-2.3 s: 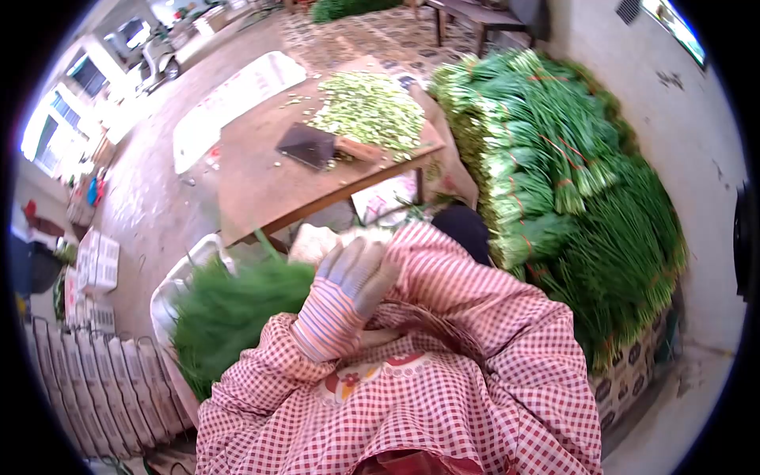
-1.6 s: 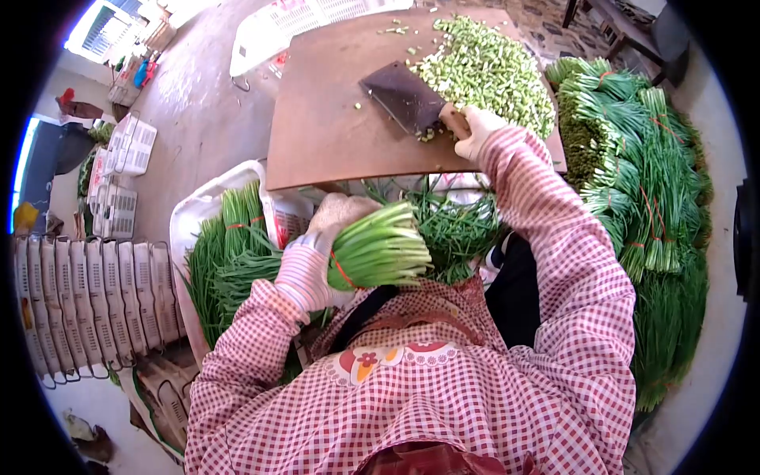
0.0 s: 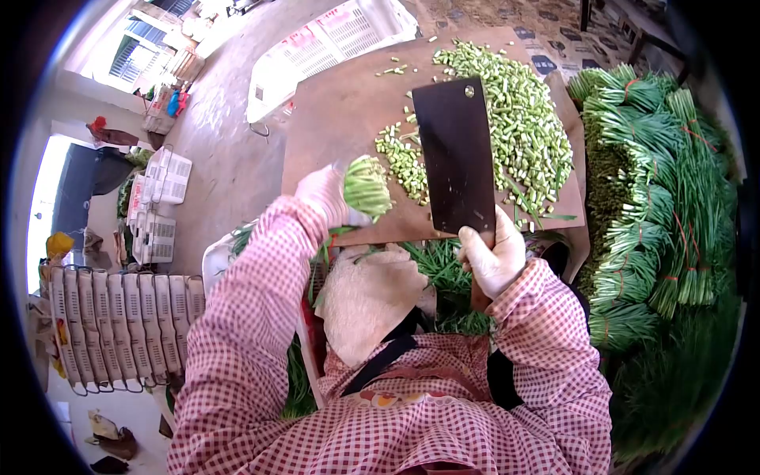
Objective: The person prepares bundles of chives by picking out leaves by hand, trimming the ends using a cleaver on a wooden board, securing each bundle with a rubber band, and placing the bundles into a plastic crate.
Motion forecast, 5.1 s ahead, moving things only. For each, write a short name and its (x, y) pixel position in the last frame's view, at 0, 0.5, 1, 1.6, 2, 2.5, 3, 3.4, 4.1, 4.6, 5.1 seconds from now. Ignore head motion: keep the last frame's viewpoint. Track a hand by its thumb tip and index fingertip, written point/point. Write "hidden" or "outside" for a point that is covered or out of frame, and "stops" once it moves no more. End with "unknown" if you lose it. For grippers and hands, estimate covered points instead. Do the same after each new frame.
cleaver with wooden handle: (458, 178) (396, 197) (383, 206) (375, 198) (378, 184) (372, 147) (439, 154) (443, 166) stops
chive bundle with red band: (347, 202) (290, 217) (291, 218) (294, 213) (298, 212) (299, 212) (314, 233) (276, 297) (354, 387) (356, 380) (361, 390)
left hand: (368, 205)/(356, 175) (361, 217)/(343, 175) (361, 216)/(348, 175) (361, 215)/(354, 174) (365, 215)/(359, 175) (365, 207)/(356, 168) (327, 244)/(312, 176) (289, 306)/(285, 237) (344, 396)/(378, 364) (350, 383)/(371, 352) (359, 401)/(387, 365)
right hand: (462, 234)/(467, 207) (429, 241)/(437, 201) (423, 245)/(425, 212) (415, 242)/(423, 206) (415, 213)/(406, 177) (401, 182)/(405, 162) (456, 187)/(471, 156) (438, 244)/(440, 235) (394, 372)/(390, 356) (450, 297)/(450, 294) (398, 351)/(390, 342)

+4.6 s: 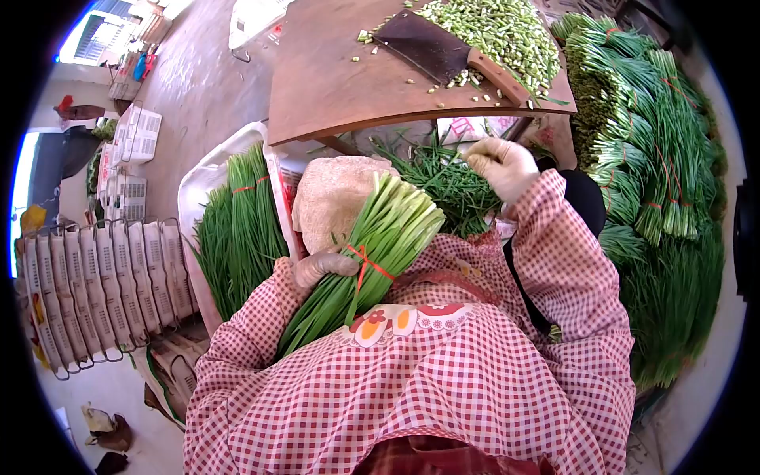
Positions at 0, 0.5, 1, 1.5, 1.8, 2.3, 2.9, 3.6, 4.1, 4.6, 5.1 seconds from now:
chive bundle with red band: (359, 271) (368, 277) (350, 268) (352, 268) (348, 267) (348, 266) (353, 265) (351, 265) (348, 267) (346, 267) (294, 275)
left hand: (354, 269)/(372, 240) (371, 283)/(393, 251) (340, 266)/(358, 246) (342, 264)/(365, 247) (334, 261)/(352, 239) (337, 265)/(353, 236) (348, 268)/(356, 227) (347, 263)/(358, 228) (340, 262)/(357, 230) (333, 259)/(351, 230) (264, 268)/(292, 231)
right hand: (461, 161)/(460, 160) (413, 212)/(403, 202) (505, 166)/(494, 166) (408, 185)/(412, 181) (422, 213)/(418, 195) (419, 217)/(421, 205) (509, 188)/(516, 182) (414, 205)/(418, 208) (414, 215)/(418, 218) (437, 157)/(435, 166) (406, 216)/(403, 220)

